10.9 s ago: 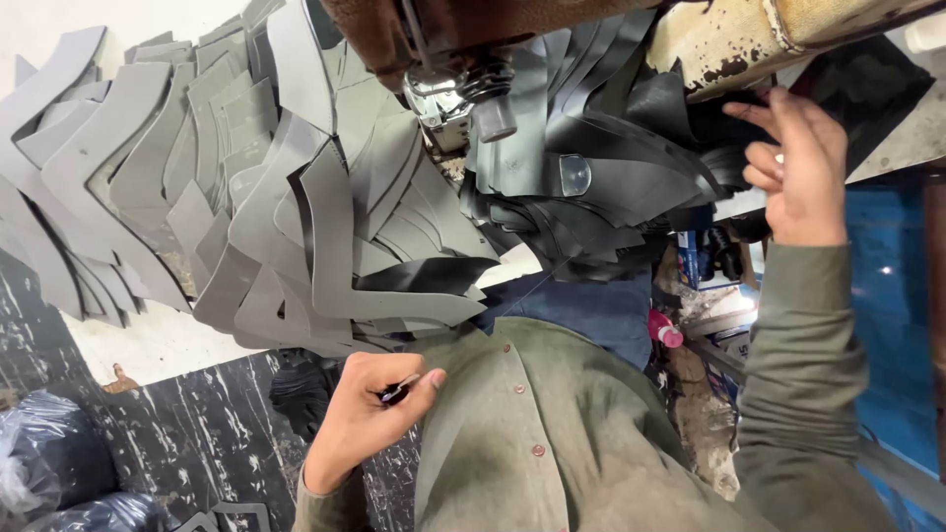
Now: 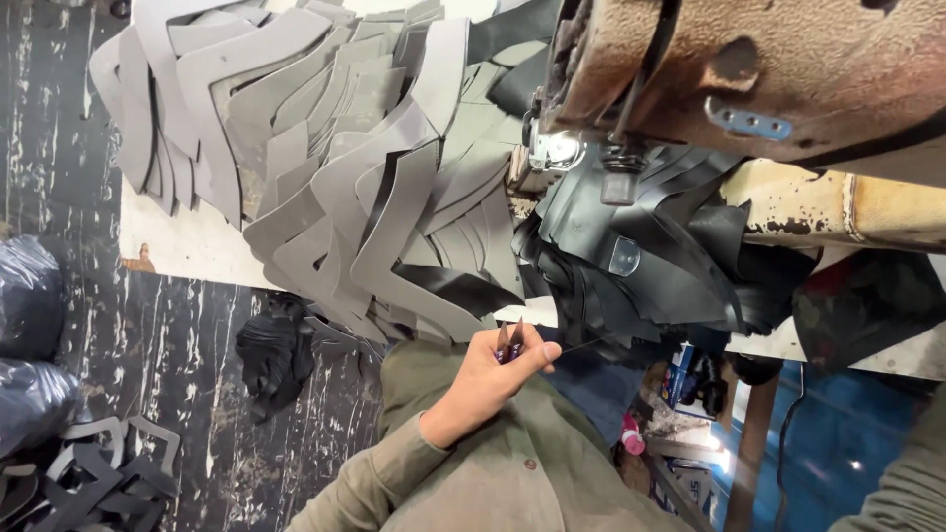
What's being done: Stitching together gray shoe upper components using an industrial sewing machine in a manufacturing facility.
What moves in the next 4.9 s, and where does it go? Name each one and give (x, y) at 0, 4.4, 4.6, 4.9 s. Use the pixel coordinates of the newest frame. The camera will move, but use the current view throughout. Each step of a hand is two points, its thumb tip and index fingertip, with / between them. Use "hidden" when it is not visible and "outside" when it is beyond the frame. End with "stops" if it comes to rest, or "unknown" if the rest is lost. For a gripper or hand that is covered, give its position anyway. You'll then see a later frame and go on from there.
purple thread snips: (508, 349) (522, 344) (528, 350) (507, 354)
left hand: (552, 350)/(540, 372) (561, 355)/(544, 375) (566, 363)/(549, 381) (545, 357)/(527, 374)

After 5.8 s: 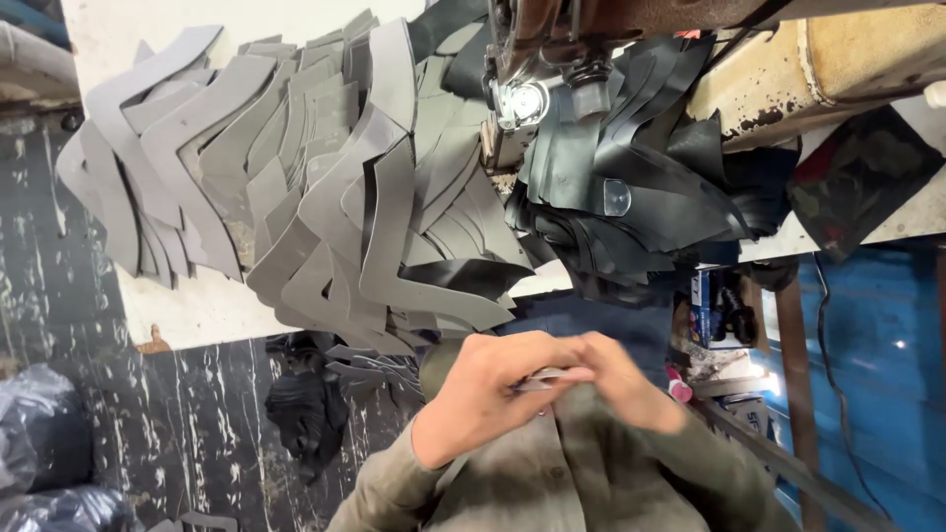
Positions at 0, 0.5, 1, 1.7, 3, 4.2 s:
purple thread snips: (538, 381) (688, 380) (847, 174) (875, 179) (802, 126) (802, 126)
left hand: (567, 375)/(565, 354) (568, 270)/(606, 290) (618, 233)/(614, 189) (726, 198)/(711, 171) (467, 190)/(463, 158) (444, 201)/(438, 173)
right hand: (595, 351)/(562, 345) (675, 382)/(668, 368) (837, 174)/(830, 171) (851, 182)/(853, 171) (618, 157)/(615, 139) (583, 62)/(573, 59)

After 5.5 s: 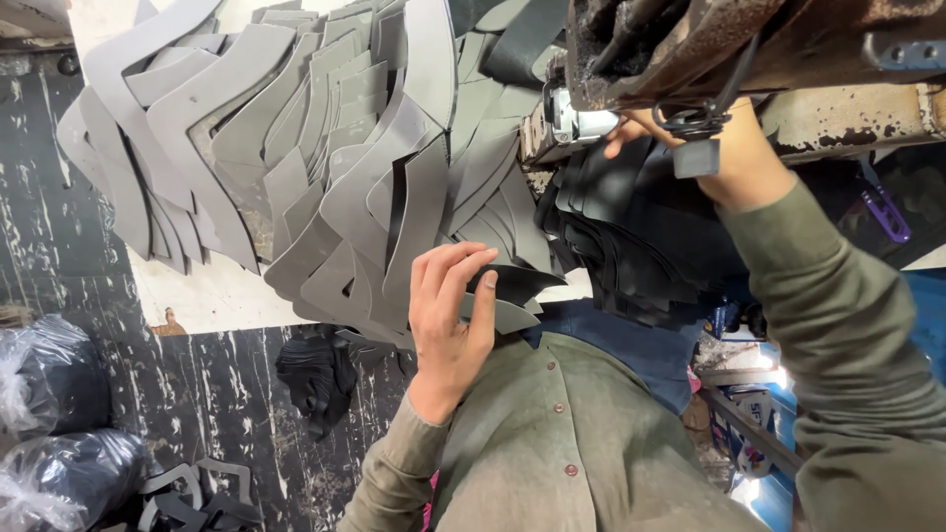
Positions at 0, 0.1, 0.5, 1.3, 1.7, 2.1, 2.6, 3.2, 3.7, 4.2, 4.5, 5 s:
gray V-shaped shoe piece with black lining: (402, 278) (402, 278) (429, 298) (514, 257) (523, 264) (523, 261) (507, 270) (501, 271) (521, 259) (546, 242) stops
light gray curved shoe piece: (429, 59) (429, 59) (429, 59) (514, 31) (557, 25) stops
left hand: (488, 274)/(487, 253) (478, 264)/(477, 242) (444, 185)/(429, 172) (543, 111)/(550, 88) (559, 136)/(557, 116) (541, 129)/(544, 114) (550, 151)/(557, 97) (552, 170)/(546, 100) (551, 154)/(546, 98) (566, 145)/(554, 93) (553, 154)/(541, 97) (550, 164)/(536, 101)
right hand: (627, 117)/(615, 112) (615, 126)/(608, 126) (594, 206)/(578, 189) (635, 142)/(655, 147) (604, 141)/(628, 131) (599, 157)/(617, 146) (525, 283)/(530, 288) (519, 284)/(514, 284) (544, 268)/(537, 264) (577, 238)/(570, 235) stops

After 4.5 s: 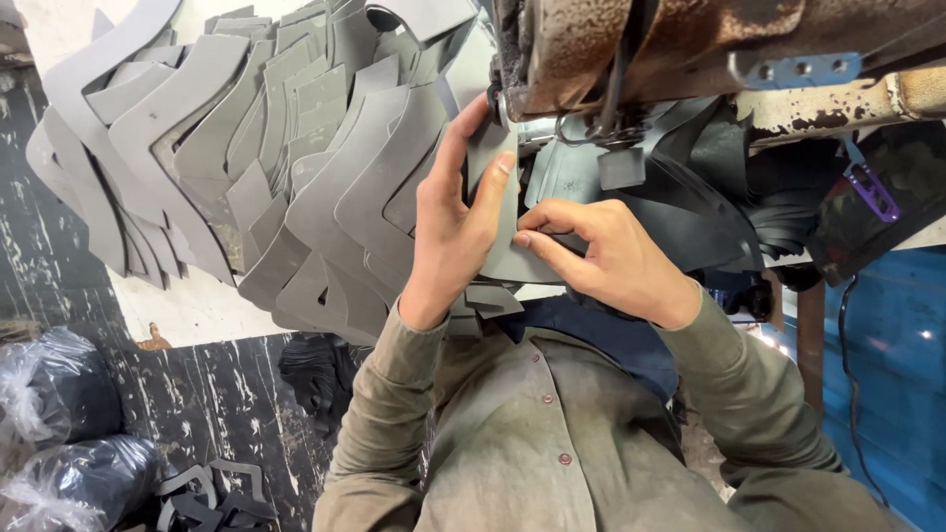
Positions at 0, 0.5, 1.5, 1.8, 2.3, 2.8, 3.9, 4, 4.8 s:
gray V-shaped shoe piece with black lining: (503, 244) (508, 247) (504, 198) (506, 174) (526, 159) (503, 182) (488, 167) (487, 167) (455, 58)
left hand: (503, 156)/(484, 97) (500, 166)/(479, 102) (520, 218)/(495, 167) (507, 190)/(483, 145) (493, 120)/(486, 88) (491, 142)/(479, 98) (484, 202)/(477, 146) (484, 197)/(478, 143) (477, 76)/(465, 53)
right hand: (525, 241)/(523, 234) (529, 240)/(526, 237) (540, 196)/(545, 189) (562, 175)/(570, 160) (561, 168)/(560, 149) (527, 207)/(516, 207) (524, 195)/(512, 194) (522, 194)/(511, 194) (576, 152)/(572, 146)

